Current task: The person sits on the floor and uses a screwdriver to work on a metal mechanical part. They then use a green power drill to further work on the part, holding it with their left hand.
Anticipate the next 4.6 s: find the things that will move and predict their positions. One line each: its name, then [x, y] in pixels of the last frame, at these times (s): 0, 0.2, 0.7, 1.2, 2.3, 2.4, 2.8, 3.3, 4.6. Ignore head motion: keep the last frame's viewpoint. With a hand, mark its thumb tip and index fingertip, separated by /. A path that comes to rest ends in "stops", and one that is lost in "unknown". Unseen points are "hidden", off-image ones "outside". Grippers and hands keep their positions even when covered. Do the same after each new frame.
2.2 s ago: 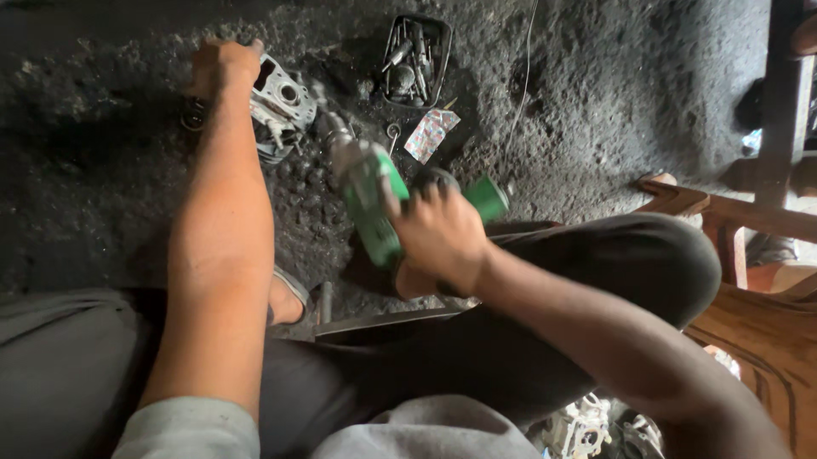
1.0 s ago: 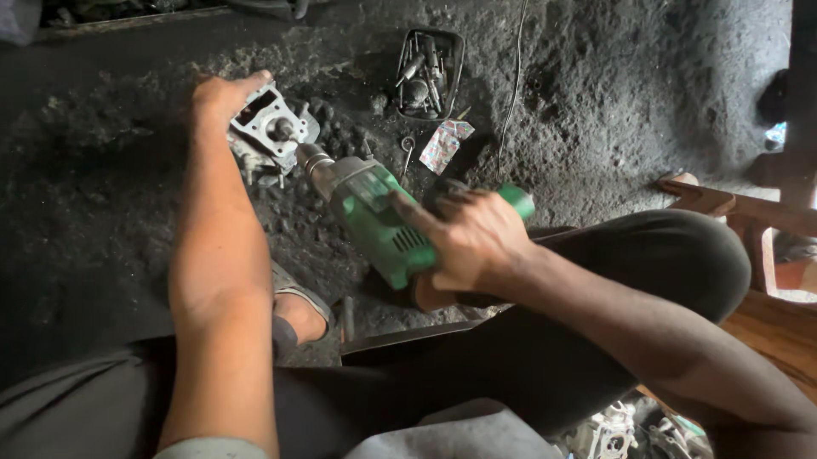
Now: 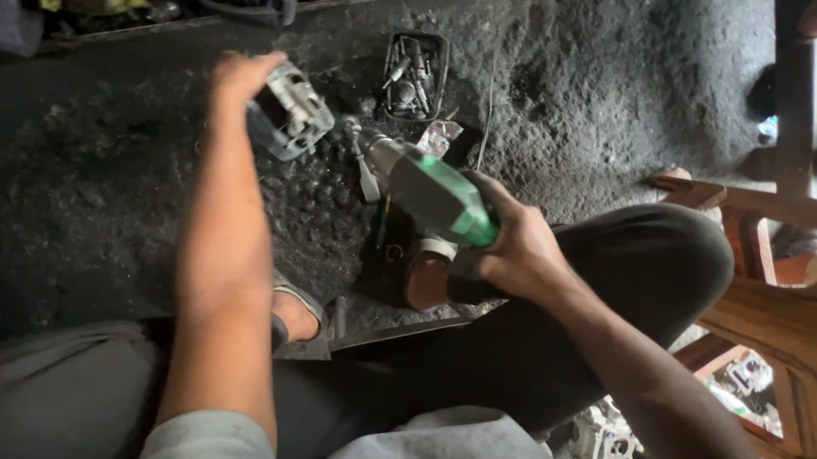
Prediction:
green power drill: [431, 191] [442, 197] [420, 179] [421, 137] [466, 64] [464, 73] [403, 170] [386, 213] [421, 203]
finned metal cylinder head: [288, 112] [296, 113] [298, 111] [298, 111] [303, 115] [304, 116] [302, 119] [301, 118] [299, 110]
left hand: [282, 55]/[263, 68] [280, 41]/[256, 59] [288, 50]/[254, 58] [295, 52]/[258, 57] [306, 55]/[274, 63] [308, 56]/[274, 60] [308, 59]/[277, 65] [301, 55]/[268, 59] [297, 50]/[268, 62]
right hand: [464, 254]/[466, 168] [483, 255]/[485, 175] [451, 237]/[454, 156] [499, 100]/[482, 106] [509, 98]/[507, 94] [509, 108]/[504, 94] [469, 213]/[444, 137] [410, 260]/[380, 216] [442, 243]/[414, 218]

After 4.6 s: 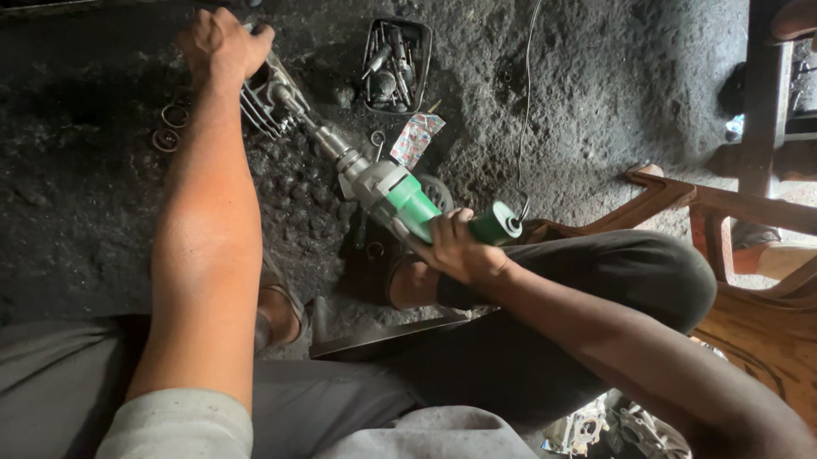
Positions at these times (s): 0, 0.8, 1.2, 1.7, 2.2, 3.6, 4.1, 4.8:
green power drill: [403, 201] [351, 232] [372, 124] [450, 69] [422, 119] [414, 200] [400, 210] [340, 189]
finned metal cylinder head: [271, 97] [280, 96] [275, 103] [278, 108] [280, 111] [278, 105] [277, 101] [275, 113]
left hand: [267, 31]/[234, 42] [261, 29]/[234, 48] [264, 34]/[231, 48] [278, 41]/[240, 46] [284, 48]/[254, 53] [284, 41]/[248, 42] [280, 36]/[246, 36] [274, 41]/[233, 44]
right hand: [425, 243]/[396, 218] [389, 280]/[350, 205] [427, 188]/[374, 111] [504, 105]/[495, 93] [495, 174]/[482, 142] [434, 236]/[416, 207] [423, 250]/[394, 216] [407, 253]/[415, 217]

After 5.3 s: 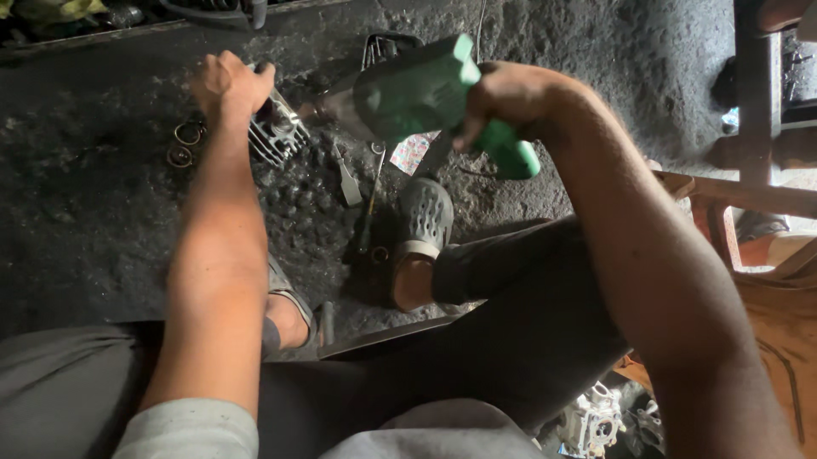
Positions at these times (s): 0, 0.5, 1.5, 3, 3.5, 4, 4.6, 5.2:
green power drill: [408, 94] [367, 196] [370, 214] [404, 147] [348, 120] [383, 116] [397, 145] [306, 223]
finned metal cylinder head: [276, 129] [255, 127] [250, 131] [223, 149] [257, 184] [295, 200] [269, 194] [284, 175]
left hand: [273, 63]/[236, 72] [248, 62]/[208, 64] [247, 68]/[204, 67] [163, 98]/[149, 122] [227, 193]/[203, 220] [337, 163]/[310, 165] [223, 179]/[229, 211] [193, 157]/[209, 166]
right hand: [462, 137]/[457, 125] [422, 255]/[409, 166] [423, 241]/[373, 184] [450, 203]/[438, 149] [386, 171]/[374, 114] [417, 166]/[407, 112] [434, 189]/[421, 120] [367, 220]/[307, 227]

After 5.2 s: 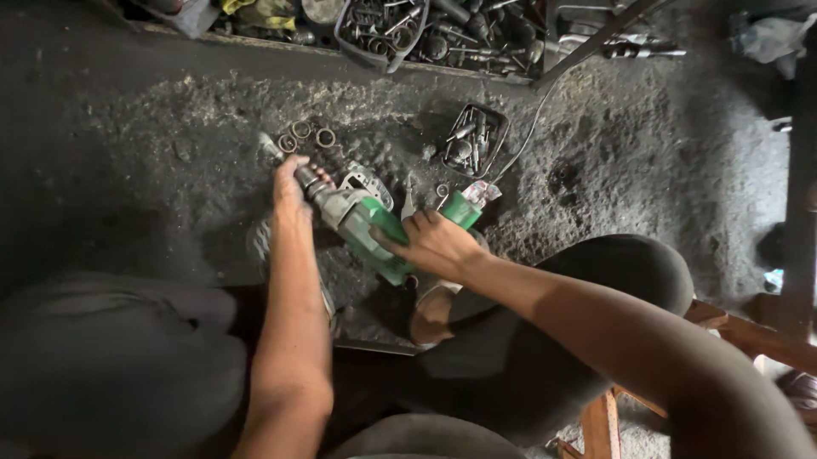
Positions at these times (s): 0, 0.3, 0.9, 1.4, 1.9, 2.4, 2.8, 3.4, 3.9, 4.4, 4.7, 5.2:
green power drill: [368, 229] [356, 206] [406, 207] [457, 210] [461, 225] [443, 228] [432, 231] [460, 201] [446, 233] [435, 238] [432, 235] [409, 254]
finned metal cylinder head: [365, 186] [365, 186] [353, 204] [357, 192] [358, 183] [354, 181] [351, 185] [353, 183] [341, 173] [335, 170] [340, 169] [356, 181]
left hand: [305, 149]/[312, 160] [292, 148]/[294, 153] [316, 174]/[322, 193] [328, 179]/[314, 175] [374, 147]/[351, 141] [368, 153]/[352, 145] [368, 159]/[353, 149] [373, 166]/[359, 152] [354, 146]/[338, 130] [344, 140]/[319, 126] [347, 138]/[319, 122] [369, 145]/[349, 139]
right hand: [419, 243]/[371, 230] [396, 238]/[359, 233] [433, 259]/[434, 186] [475, 262]/[471, 198] [497, 284]/[480, 219] [483, 280]/[474, 206] [485, 267]/[461, 196] [506, 231]/[477, 180] [485, 252]/[440, 222] [463, 253]/[432, 229] [463, 245]/[424, 225] [423, 321]/[413, 227]

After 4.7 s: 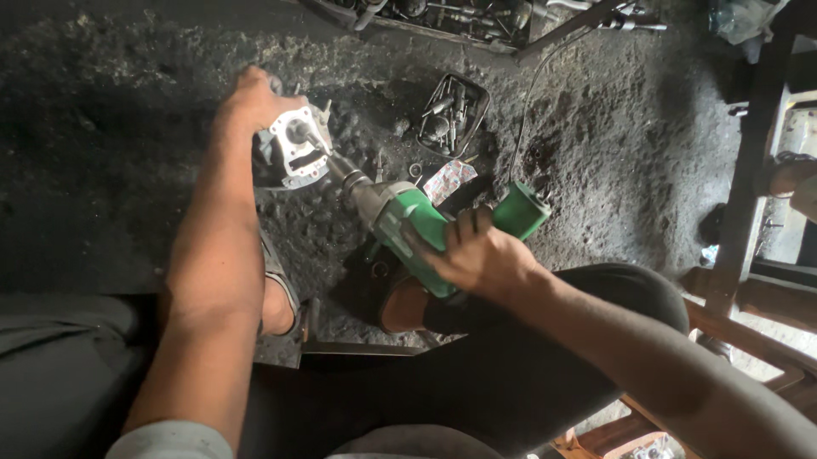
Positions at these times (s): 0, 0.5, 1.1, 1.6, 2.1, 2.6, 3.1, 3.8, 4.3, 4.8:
green power drill: [411, 232] [388, 259] [433, 186] [443, 186] [456, 245] [444, 249] [396, 267] [372, 280] [402, 254] [455, 260]
finned metal cylinder head: [297, 143] [317, 158] [310, 163] [306, 162] [281, 148] [292, 140] [298, 139] [302, 139] [319, 149] [321, 145]
left hand: [305, 105]/[268, 82] [331, 114]/[307, 105] [329, 129]/[309, 116] [319, 127]/[298, 118] [261, 92]/[227, 99] [247, 80]/[222, 99] [248, 89]/[235, 99] [269, 90]/[244, 100] [299, 95]/[281, 105] [287, 83]/[270, 89]
right hand: [444, 242]/[403, 222] [403, 332]/[392, 229] [483, 235]/[472, 179] [480, 236]/[472, 203] [489, 312]/[478, 253] [483, 326]/[475, 258] [408, 330]/[426, 235] [417, 340]/[398, 249] [427, 313]/[416, 248] [497, 330]/[484, 270]

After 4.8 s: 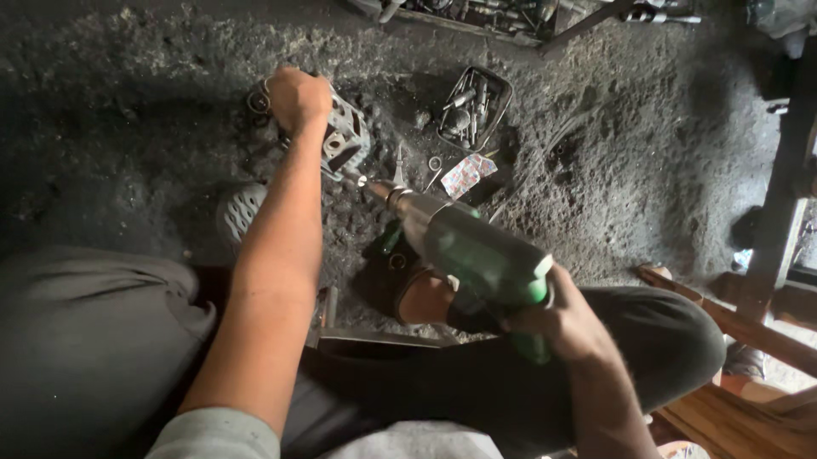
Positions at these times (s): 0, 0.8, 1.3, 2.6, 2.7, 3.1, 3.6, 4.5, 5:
green power drill: [472, 250] [447, 257] [437, 257] [434, 257] [435, 260] [433, 248] [440, 232] [451, 205] [455, 202]
finned metal cylinder head: [343, 136] [347, 137] [346, 134] [348, 137] [350, 137] [358, 135] [336, 125] [353, 125] [356, 125]
left hand: [312, 75]/[296, 81] [316, 70]/[302, 73] [315, 73]/[303, 75] [320, 72]/[307, 75] [323, 69]/[315, 75] [327, 65]/[316, 72] [307, 55]/[294, 64] [311, 64]/[305, 70] [319, 66]/[301, 73]
right hand: [513, 320]/[502, 261] [482, 328]/[482, 244] [468, 321]/[475, 237] [478, 321]/[487, 226] [478, 326]/[484, 229] [476, 275]/[441, 201] unknown

